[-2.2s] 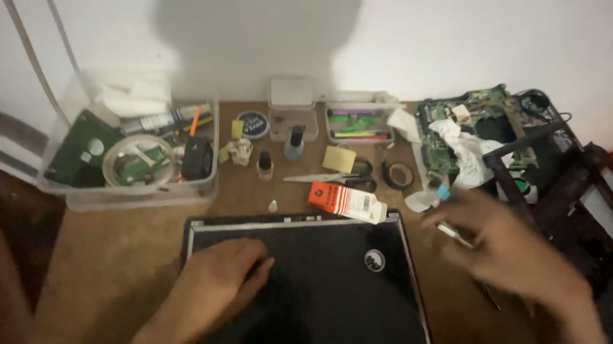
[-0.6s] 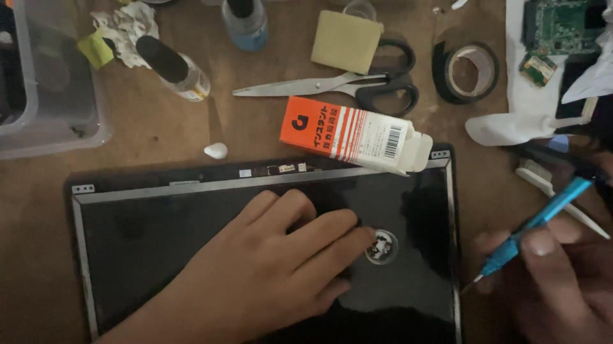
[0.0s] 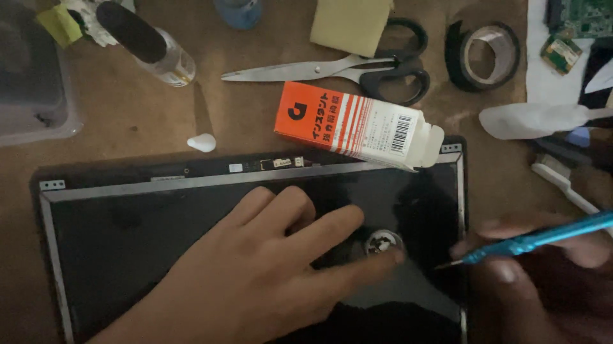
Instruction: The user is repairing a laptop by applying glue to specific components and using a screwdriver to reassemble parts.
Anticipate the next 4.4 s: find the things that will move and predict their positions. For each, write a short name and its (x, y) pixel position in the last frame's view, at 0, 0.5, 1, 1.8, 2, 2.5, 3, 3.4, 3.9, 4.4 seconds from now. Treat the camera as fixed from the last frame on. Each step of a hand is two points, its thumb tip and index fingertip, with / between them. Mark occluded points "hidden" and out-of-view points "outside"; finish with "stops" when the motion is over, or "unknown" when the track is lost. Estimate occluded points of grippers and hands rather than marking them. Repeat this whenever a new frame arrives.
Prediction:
blue precision screwdriver: (546, 238) (538, 237) (539, 241) (538, 248) (537, 250) (548, 252) (498, 271) (505, 271) (506, 263) (504, 261)
left hand: (333, 295)/(382, 254) (337, 294)/(376, 241) (342, 297)/(365, 232) (338, 294)/(369, 252) (344, 290)/(368, 241) (344, 297)/(362, 239) (335, 300)/(357, 237) stops
right hand: (491, 250)/(494, 230) (483, 247)/(484, 227) (487, 240)/(492, 222) (490, 254)/(496, 226) (487, 259)/(507, 228) (494, 256)/(531, 226) (440, 273)/(449, 245) (452, 285)/(457, 258) (462, 285)/(444, 261) (462, 272)/(449, 248)

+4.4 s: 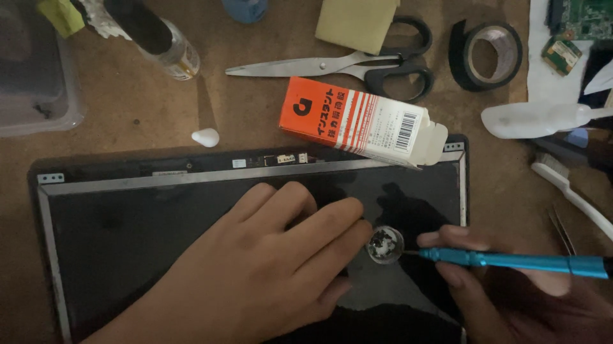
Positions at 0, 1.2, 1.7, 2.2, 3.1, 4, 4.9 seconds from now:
blue precision screwdriver: (512, 261) (506, 259) (497, 255) (494, 259) (510, 263) (560, 252) outside
left hand: (345, 294)/(364, 231) (343, 297)/(365, 234) (344, 300)/(367, 238) (345, 298)/(368, 238) (352, 295)/(378, 242) (347, 298)/(401, 257) (337, 314)/(384, 274)
right hand: (468, 272)/(455, 247) (446, 262)/(454, 235) (440, 279)/(443, 234) (508, 272)/(452, 245) (539, 255)/(463, 249) (527, 282)/(595, 247) outside

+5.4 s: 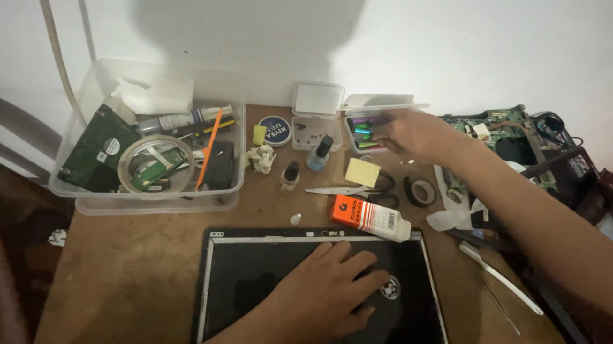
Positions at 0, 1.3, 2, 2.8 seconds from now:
yellow-green precision screwdriver: (371, 144) (371, 144) (369, 141) (488, 100)
right hand: (386, 142)/(376, 136) (407, 131)/(398, 125) (381, 142)/(360, 135) (494, 115)/(493, 101)

